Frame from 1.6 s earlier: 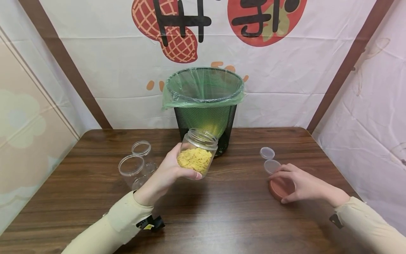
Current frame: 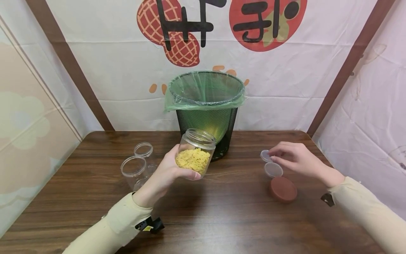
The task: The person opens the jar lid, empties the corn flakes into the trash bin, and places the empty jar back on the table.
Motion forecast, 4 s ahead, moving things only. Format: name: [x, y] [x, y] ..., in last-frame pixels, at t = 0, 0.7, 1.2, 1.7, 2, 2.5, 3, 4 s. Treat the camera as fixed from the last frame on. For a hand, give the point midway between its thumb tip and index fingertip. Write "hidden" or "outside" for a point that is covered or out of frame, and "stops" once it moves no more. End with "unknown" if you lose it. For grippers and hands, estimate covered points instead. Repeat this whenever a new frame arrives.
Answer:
clear plastic jar: [195, 154] [194, 152] [193, 151] [190, 152] [189, 151] [185, 147] [174, 133] [160, 85]
left hand: [188, 161] [187, 160] [185, 160] [183, 160] [182, 160] [178, 156] [170, 141] [153, 97]
right hand: [262, 157] [245, 125] [237, 90] [233, 82] [232, 89] [234, 91] stops

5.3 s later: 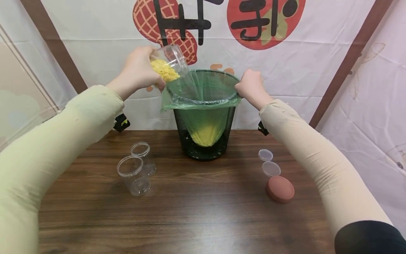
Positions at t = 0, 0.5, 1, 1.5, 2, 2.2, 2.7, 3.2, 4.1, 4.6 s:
clear plastic jar: [169, 64] [172, 62] [173, 64] [176, 66] [177, 67] [178, 68] [180, 68] [182, 69] stops
left hand: [152, 69] [154, 66] [154, 66] [156, 67] [159, 68] [161, 68] [163, 68] [165, 69] [170, 70] [169, 71]

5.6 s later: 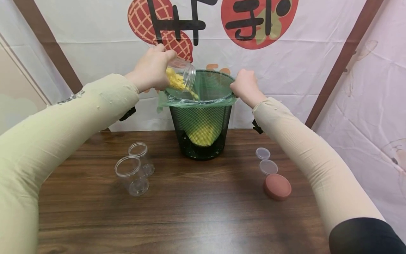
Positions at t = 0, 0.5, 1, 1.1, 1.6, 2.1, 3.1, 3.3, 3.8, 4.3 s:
left hand: [163, 71] [165, 73] [167, 74] [167, 74] [169, 74] [169, 74] [171, 74] [169, 72] [169, 70] [169, 68]

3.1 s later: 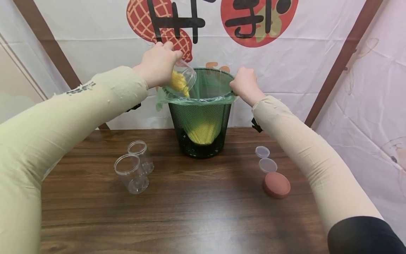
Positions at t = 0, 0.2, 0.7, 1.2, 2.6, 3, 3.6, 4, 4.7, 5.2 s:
clear plastic jar: [181, 74] [181, 74] [182, 73] [183, 73] [185, 74] [182, 75] [181, 73] [180, 68] [179, 58] [178, 59]
left hand: [170, 72] [168, 70] [168, 68] [168, 66] [175, 61] [172, 64] [163, 65] [160, 64] [171, 52] [175, 49]

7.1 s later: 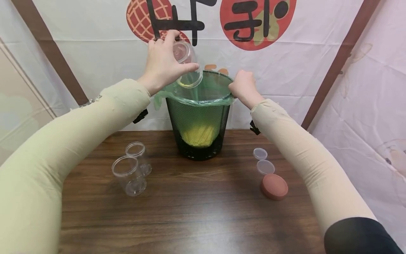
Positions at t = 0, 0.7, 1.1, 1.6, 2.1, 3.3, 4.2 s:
left hand: [182, 51] [186, 54] [187, 53] [190, 47] [191, 51] [184, 46] [183, 48]

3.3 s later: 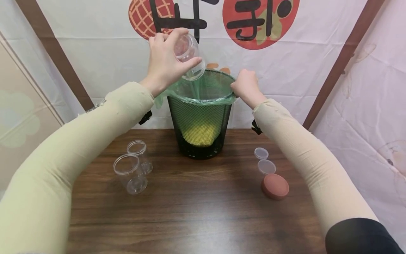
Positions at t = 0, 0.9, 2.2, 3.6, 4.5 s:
clear plastic jar: [189, 56] [188, 62] [190, 65] [171, 59] [146, 62]
left hand: [186, 45] [186, 47] [188, 50] [152, 54] [122, 63]

